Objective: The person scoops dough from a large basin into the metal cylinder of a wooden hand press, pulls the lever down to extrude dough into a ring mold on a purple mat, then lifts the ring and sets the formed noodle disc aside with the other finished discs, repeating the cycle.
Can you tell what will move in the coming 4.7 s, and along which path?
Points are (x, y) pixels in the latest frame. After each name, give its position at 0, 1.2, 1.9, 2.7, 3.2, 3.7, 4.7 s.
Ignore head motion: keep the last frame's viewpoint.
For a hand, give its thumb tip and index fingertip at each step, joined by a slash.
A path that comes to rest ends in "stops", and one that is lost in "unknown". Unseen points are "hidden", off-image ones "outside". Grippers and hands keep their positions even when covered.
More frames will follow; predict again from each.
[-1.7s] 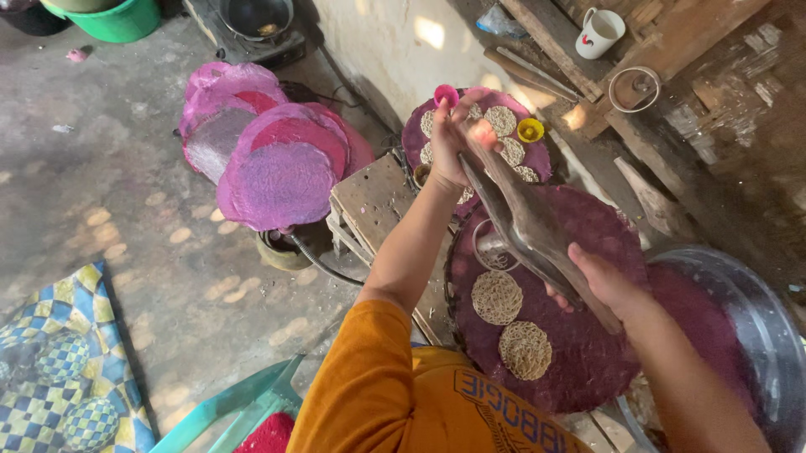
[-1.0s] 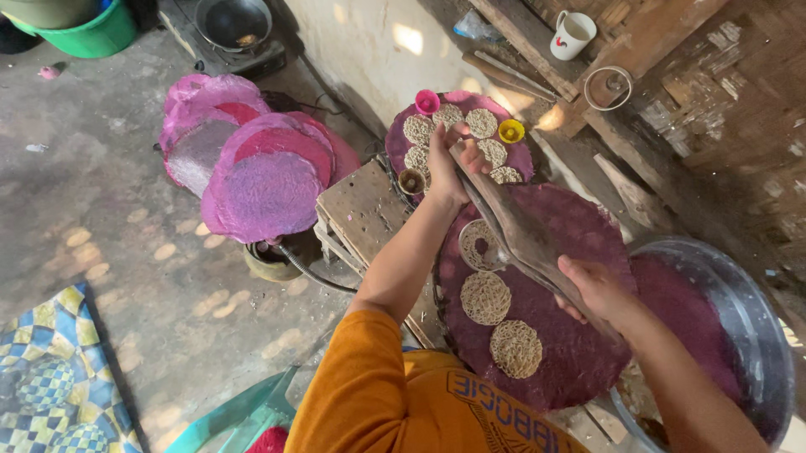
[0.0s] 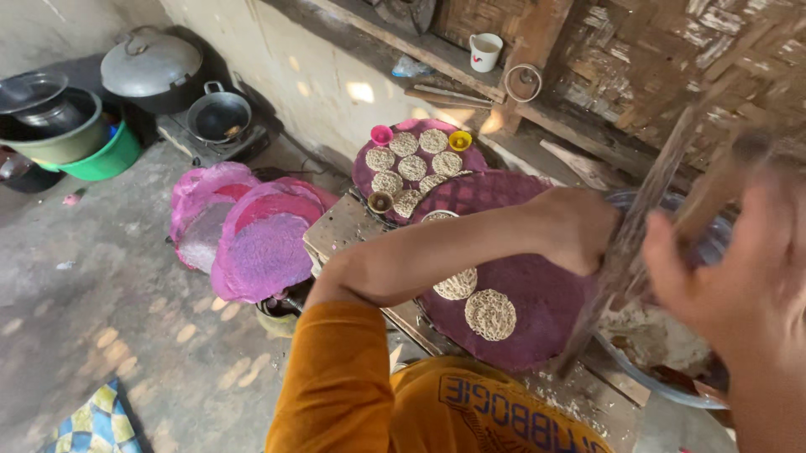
wooden press handle with metal cylinder: (626, 245) (551, 276) (577, 298) (628, 306) (632, 286) (636, 275) (621, 270)
wooden press handle with white plunger: (705, 201) (629, 320) (637, 331) (606, 351) (611, 347) (619, 335) (607, 344)
wooden dough spatula: hidden (697, 370) (702, 359) (800, 357) outside outside outside
left hand: (587, 266)/(588, 250) (588, 284)/(596, 258) (595, 334)/(603, 284) (618, 320)/(622, 290) (633, 301)/(628, 272) (640, 295)/(635, 257) (634, 275)/(634, 259)
right hand: (666, 222)/(727, 202) (688, 360)/(703, 371) (685, 353)/(676, 350) outside/(781, 354) (756, 342)/(734, 315) outside (803, 350)/outside

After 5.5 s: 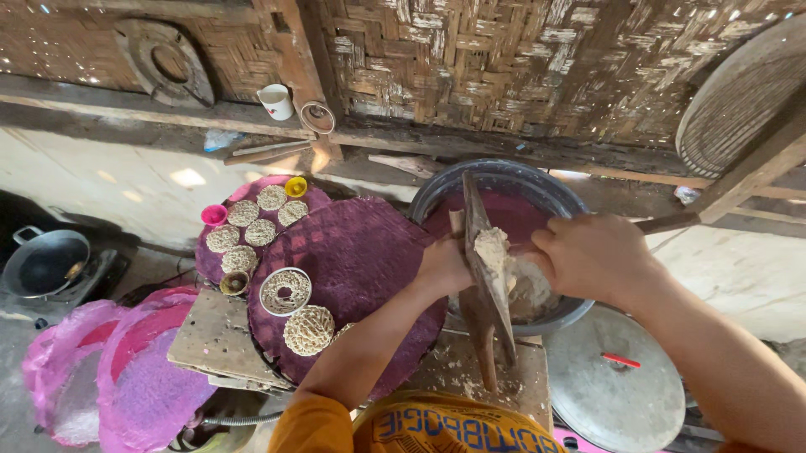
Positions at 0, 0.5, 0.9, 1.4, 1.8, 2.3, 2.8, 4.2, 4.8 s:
wooden press handle with metal cylinder: (486, 258) (452, 238) (457, 231) (470, 236) (476, 242) (331, 243) (299, 305) (307, 269) (304, 285)
wooden press handle with white plunger: (477, 308) (474, 293) (482, 287) (488, 297) (488, 309) (433, 294) (369, 261) (341, 231) (331, 254)
wooden dough spatula: (592, 237) (609, 246) (570, 267) (551, 286) (546, 274) hidden hidden hidden hidden
left hand: (486, 265)/(478, 242) (458, 236)/(462, 214) (464, 239)/(462, 221) (473, 225)/(464, 217) (481, 242)/(473, 233) (357, 244)/(371, 237) (326, 334)/(326, 281) (238, 205)/(228, 160) (189, 221)/(210, 208)
right hand: (529, 256)/(546, 247) (598, 248)/(613, 243) (564, 272)/(572, 269) (539, 287)/(549, 284) (537, 275)/(542, 266) (493, 290)/(454, 291) (361, 315)/(374, 213) (411, 263)/(397, 275) (385, 286)/(386, 278)

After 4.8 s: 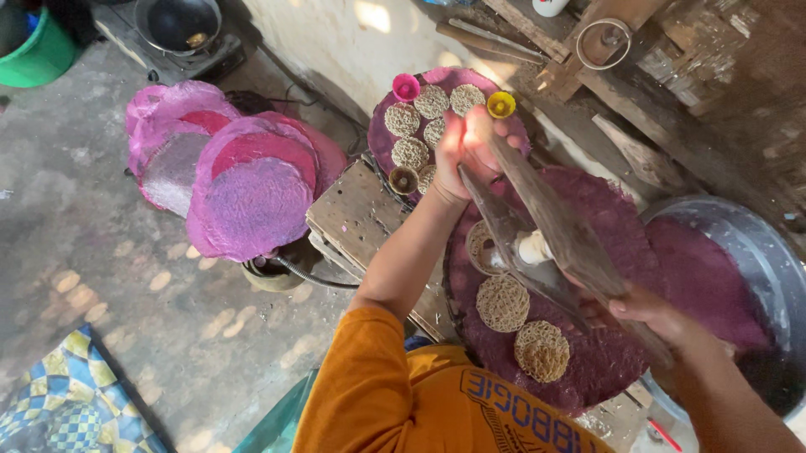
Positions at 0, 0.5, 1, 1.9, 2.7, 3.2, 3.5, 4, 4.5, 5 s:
wooden press handle with metal cylinder: (516, 249) (515, 245) (486, 180) (350, 295) (354, 303) (408, 320) (491, 296) (688, 412) (638, 350) (616, 327)
wooden press handle with white plunger: (573, 239) (564, 236) (541, 173) (290, 300) (291, 303) (347, 320) (539, 318) outside (699, 352) (662, 332)
white ring mold: (487, 248) (487, 248) (487, 248) (484, 230) (568, 282) (568, 325) (598, 344) stops
left hand: (443, 108)/(485, 111) (440, 100)/(482, 101) (500, 201)/(484, 154) (308, 299)/(303, 257) (337, 312)/(331, 267) (423, 317)/(416, 272) (528, 320)/(531, 287) (761, 351)/outside (584, 182)/(636, 203) (559, 163)/(595, 187)
right hand: (606, 306)/(573, 275) (596, 309)/(571, 294) (603, 281)/(530, 244) (512, 232)/(521, 232) (602, 287)/(609, 288) (600, 332)/(609, 332) (674, 441)/(613, 363) outside/(665, 406) (741, 406)/(673, 400) (694, 379)/(644, 375)

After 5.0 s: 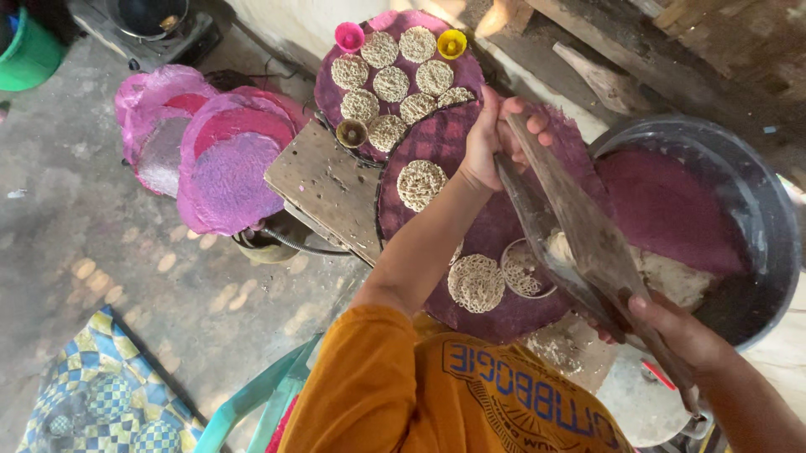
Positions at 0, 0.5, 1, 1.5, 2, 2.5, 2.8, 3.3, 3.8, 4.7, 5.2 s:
wooden press handle with metal cylinder: (554, 252) (572, 270) (557, 264) (540, 203) (373, 260) (358, 262) (347, 267) (377, 268) (501, 202) (487, 209) (510, 224)
wooden press handle with white plunger: (598, 252) (620, 271) (598, 266) (583, 215) (320, 241) (299, 251) (285, 253) (323, 244) (555, 204) (515, 193) (539, 215)
white ring mold: (530, 268) (530, 268) (530, 268) (530, 268) (527, 271) (498, 218) (492, 228) stops
left hand: (482, 86)/(518, 106) (512, 116)/(540, 138) (498, 114)/(524, 140) (536, 225)/(529, 195) (368, 219)/(369, 204) (362, 226)/(357, 227) (337, 218)/(343, 218) (385, 229)/(369, 212) (431, 113)/(487, 82) (390, 66)/(439, 52) (427, 97)/(463, 103)
right hand: (635, 297)/(595, 302) (653, 327)/(634, 340) (626, 322)/(616, 327) (616, 285)/(575, 261) (557, 264)/(565, 262) (527, 208)/(535, 209) (520, 219)/(529, 219) (515, 218)/(529, 223) (595, 236)/(532, 256) (557, 222)/(556, 258) (583, 247)/(576, 270)

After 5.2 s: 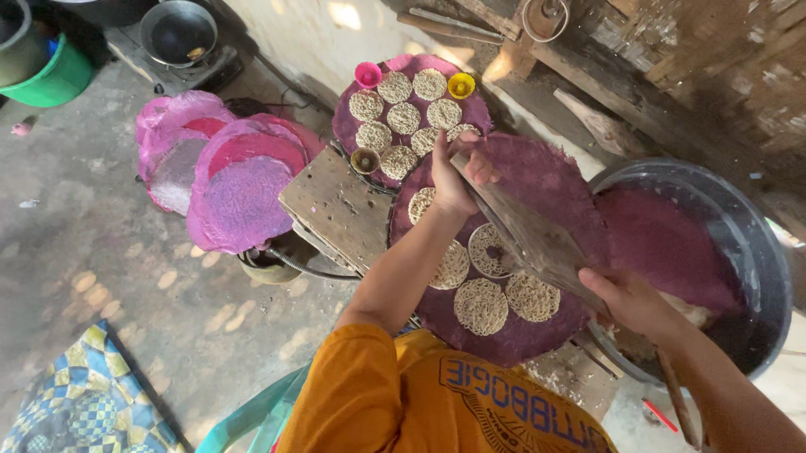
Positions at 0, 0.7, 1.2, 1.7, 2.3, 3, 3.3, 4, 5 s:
wooden press handle with metal cylinder: (514, 249) (569, 201) (609, 331) (603, 328) (513, 305) (518, 332) (544, 334) (665, 318) (660, 287)
wooden press handle with white plunger: (542, 242) (601, 197) (704, 375) outside (622, 347) (600, 361) (609, 370) (608, 363) (611, 334)
wooden dough spatula: (674, 390) (674, 390) (674, 390) (674, 390) (718, 372) (699, 355) (698, 371) outside outside
left hand: (440, 130)/(473, 136) (556, 229)/(567, 172) (576, 333)/(571, 320) (608, 362)/(657, 299) (555, 316)/(569, 262) (537, 348)/(557, 298) (561, 365)/(579, 308) (652, 333)/(671, 312) (654, 295)/(661, 269)
right hand: (582, 273)/(576, 296) (623, 259)/(580, 283) (649, 374)/(691, 357) outside (695, 360)/(695, 359) (685, 359)/(652, 335) (677, 367)/(675, 365) outside outside

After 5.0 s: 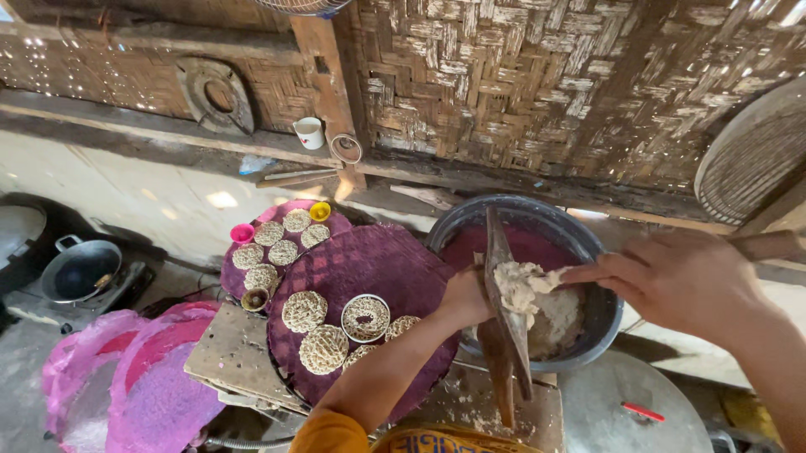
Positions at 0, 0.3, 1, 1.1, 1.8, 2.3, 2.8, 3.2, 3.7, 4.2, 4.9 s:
wooden press handle with metal cylinder: (506, 289) (503, 291) (470, 272) (475, 275) (491, 287) (495, 276) (490, 275) (500, 274) (395, 257) (348, 325) (378, 302)
wooden press handle with white plunger: (497, 346) (490, 351) (491, 343) (490, 348) (489, 359) (516, 349) (506, 338) (509, 346) (453, 326) (464, 300) (387, 280)
wooden dough spatula: (617, 271) (609, 291) (606, 283) (610, 281) (595, 304) (562, 318) (567, 324) (565, 307) (594, 336) hidden hidden
left hand: (505, 297)/(500, 276) (496, 306)/(491, 285) (485, 270)/(490, 255) (490, 279)/(488, 261) (496, 299)/(493, 280) (503, 275)/(500, 260) (488, 270)/(483, 262) (506, 282)/(494, 259) (394, 239)/(412, 237) (359, 354)/(375, 278) (382, 315)/(381, 281)
right hand: (609, 277)/(616, 266) (584, 308)/(557, 288) (610, 292)/(622, 269) (618, 292)/(624, 268) (571, 310)/(544, 292) (557, 325)/(557, 315) (563, 324)/(574, 313) (563, 303)/(576, 292) (572, 326)/(586, 304) (468, 334)/(452, 273) (396, 341)/(397, 264)

